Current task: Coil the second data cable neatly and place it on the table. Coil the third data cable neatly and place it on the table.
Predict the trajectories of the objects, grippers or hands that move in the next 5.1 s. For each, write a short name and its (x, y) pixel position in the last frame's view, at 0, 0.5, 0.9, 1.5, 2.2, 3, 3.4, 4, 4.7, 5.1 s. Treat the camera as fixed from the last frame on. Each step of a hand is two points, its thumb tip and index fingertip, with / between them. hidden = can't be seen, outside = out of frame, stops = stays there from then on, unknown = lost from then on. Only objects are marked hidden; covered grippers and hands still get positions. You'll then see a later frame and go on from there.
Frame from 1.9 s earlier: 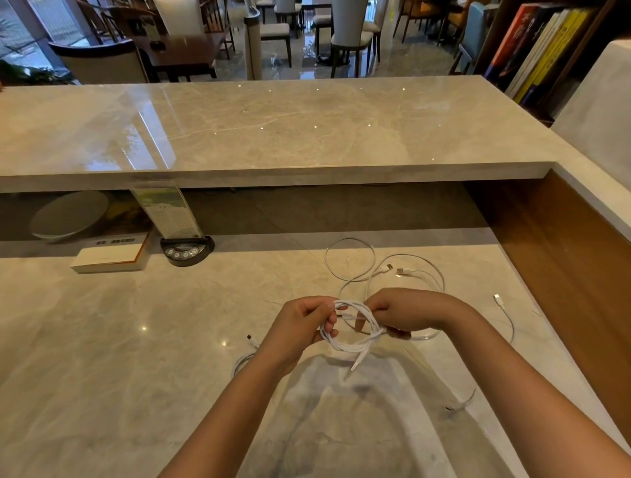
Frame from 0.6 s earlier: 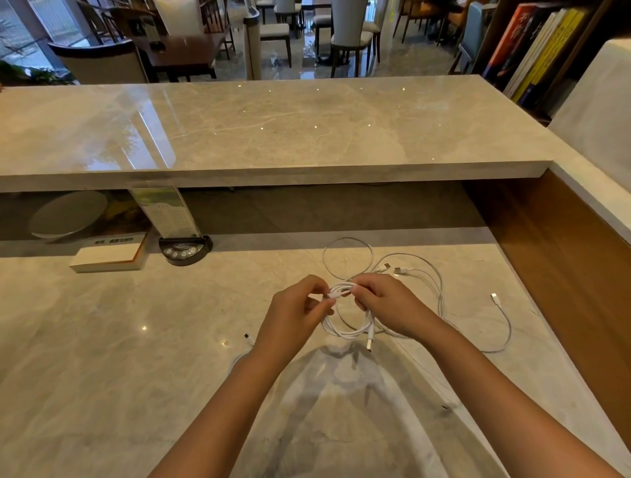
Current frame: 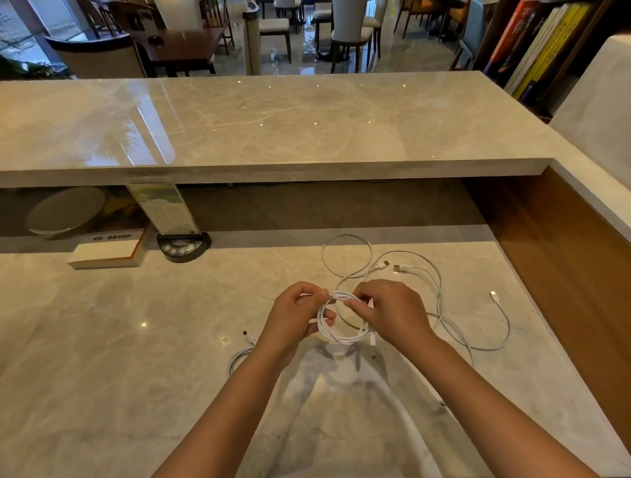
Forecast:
white data cable: (343, 318) (325, 332) (294, 326) (238, 361) (239, 371) (262, 369) stops
white data cable: (434, 301) (434, 301) (434, 301) (434, 301) (434, 301) (400, 309) (391, 302) (351, 274) (366, 307) (365, 300)
left hand: (325, 293)/(327, 298) (314, 308)/(321, 306) (279, 324)/(284, 309) (224, 361)/(237, 344) (230, 363)/(228, 352) (374, 355)/(376, 345) (381, 316)/(380, 318) (315, 208)/(326, 207) (359, 266)/(378, 279) (346, 272)/(364, 270)
right hand: (344, 295)/(354, 303) (328, 300)/(333, 312) (313, 302)/(310, 312) (262, 343)/(263, 346) (257, 347)/(267, 347) (426, 365)/(420, 354) (418, 327)/(416, 325) (411, 270)/(406, 273) (364, 260)/(358, 262) (367, 266)/(360, 262)

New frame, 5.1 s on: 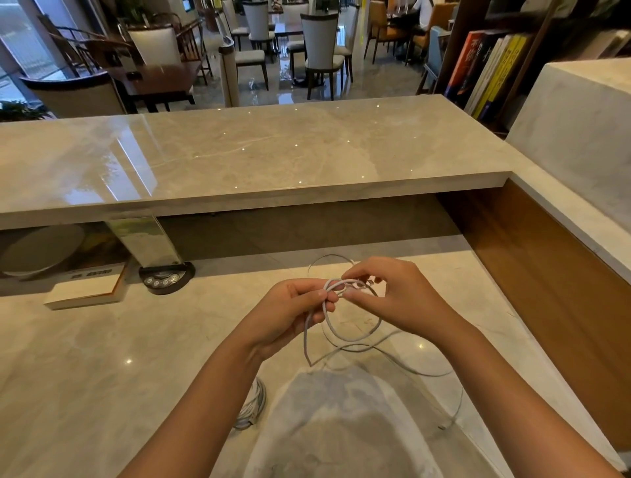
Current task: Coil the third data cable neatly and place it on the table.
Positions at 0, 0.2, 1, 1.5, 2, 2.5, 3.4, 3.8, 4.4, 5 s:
white data cable: (352, 317) (354, 322) (358, 310) (363, 312) (356, 290) (321, 282) (322, 294) (318, 295) (317, 298) (336, 307)
left hand: (327, 293)/(344, 290) (326, 292)/(338, 274) (334, 283)/(348, 282) (344, 290)/(357, 301) (333, 276)/(349, 278) (300, 263)/(315, 264) (315, 285)/(327, 283) (314, 283)/(325, 276) (309, 288)/(322, 284) (313, 296)/(328, 297)
right hand: (346, 286)/(340, 282) (357, 289)/(350, 283) (366, 274)/(367, 269) (384, 270)/(387, 264) (378, 266)/(375, 255) (365, 325)/(365, 334) (337, 273)/(314, 270) (338, 282)/(332, 280) (313, 312)/(309, 300) (354, 267)/(339, 283)

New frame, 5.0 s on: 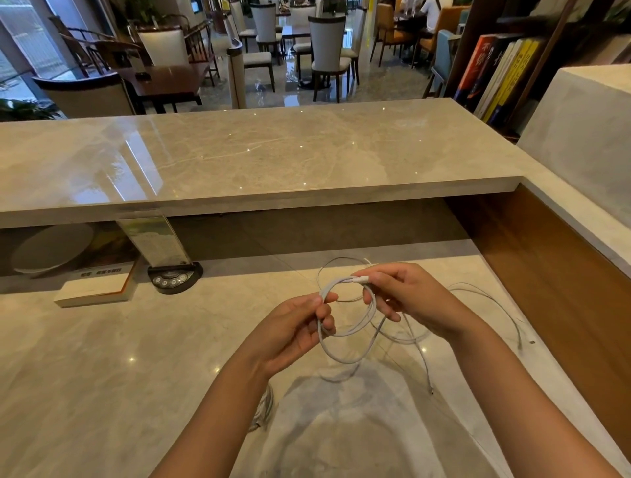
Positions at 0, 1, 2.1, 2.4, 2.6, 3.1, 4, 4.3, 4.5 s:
white data cable: (348, 310) (335, 322) (321, 287) (325, 290) (328, 294) (348, 312) (359, 311) (367, 325) (362, 330)
left hand: (324, 300)/(339, 301) (316, 304)/(328, 311) (301, 289)/(314, 283) (302, 291)/(313, 285) (305, 295)/(316, 289) (324, 305)/(336, 302) (332, 301)/(347, 300) (343, 306)/(361, 314) (338, 307)/(356, 318)
right hand: (366, 271)/(350, 286) (385, 292)/(409, 290) (352, 341)/(326, 308) (374, 325)/(367, 320) (384, 299)/(385, 296) (366, 312)/(356, 317) (413, 268)/(413, 255) (384, 298)/(374, 298) (381, 304)/(371, 308)

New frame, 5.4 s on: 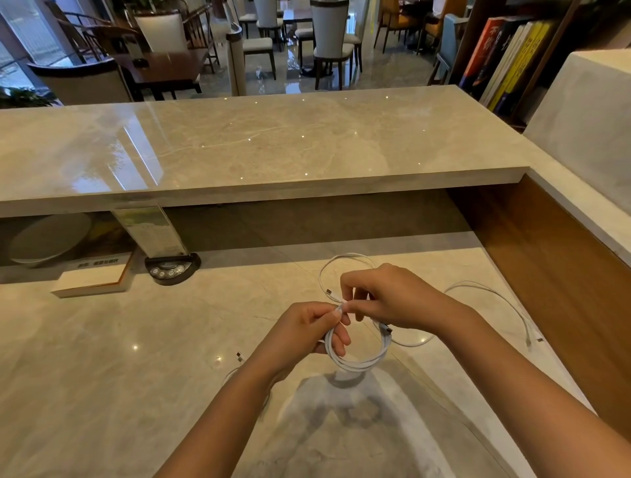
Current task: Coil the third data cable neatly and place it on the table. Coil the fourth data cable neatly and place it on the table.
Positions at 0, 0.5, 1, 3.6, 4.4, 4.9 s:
white data cable: (356, 341) (344, 318) (294, 332) (259, 378) stops
white data cable: (414, 342) (414, 342) (414, 342) (414, 325) (412, 288) (408, 307)
left hand: (337, 306)/(352, 320) (321, 307)/(335, 299) (275, 326)/(284, 311) (349, 326)/(354, 324) (348, 269)/(356, 262) (367, 269)/(380, 263)
right hand: (338, 304)/(345, 302) (353, 303)/(355, 301) (311, 308)/(311, 314) (412, 373)/(416, 366) (429, 308)/(423, 306) (383, 268)/(380, 260)

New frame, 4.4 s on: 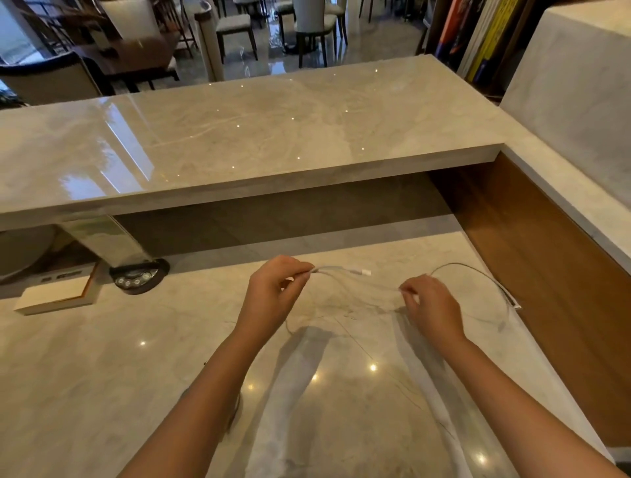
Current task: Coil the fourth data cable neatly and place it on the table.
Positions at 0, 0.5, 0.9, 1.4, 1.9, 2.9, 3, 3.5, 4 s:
white data cable: (370, 291) (345, 324) (333, 315) (297, 336) (323, 327) (320, 329) (319, 328) (325, 322) (315, 323)
left hand: (305, 271)/(314, 264) (321, 273)/(333, 266) (282, 301)/(297, 304) (306, 283)/(318, 288) (313, 314)/(322, 311) (309, 299)/(321, 298) (309, 296)/(324, 294) (312, 296)/(330, 301) (306, 297)/(322, 302)
right hand: (402, 302)/(396, 299) (340, 270)/(336, 262) (388, 222)/(387, 218) (311, 313)/(306, 308) (328, 279)/(334, 272) (329, 300)/(330, 285) (334, 291)/(334, 284) (345, 271)/(342, 274) (345, 273)/(339, 275)

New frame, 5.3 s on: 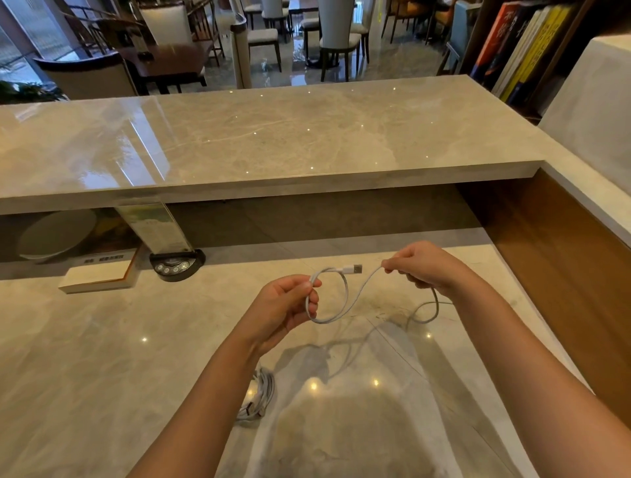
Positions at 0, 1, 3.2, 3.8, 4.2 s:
white data cable: (333, 296) (303, 277) (289, 276) (328, 294) (329, 301)
left hand: (311, 285)/(322, 285) (287, 269)/(297, 266) (275, 273)/(278, 269) (308, 285)/(310, 287) (310, 293)/(312, 291)
right hand: (382, 263)/(389, 277) (328, 311)/(314, 293) (344, 325)/(331, 305) (367, 281)/(367, 268) (375, 291)/(359, 289)

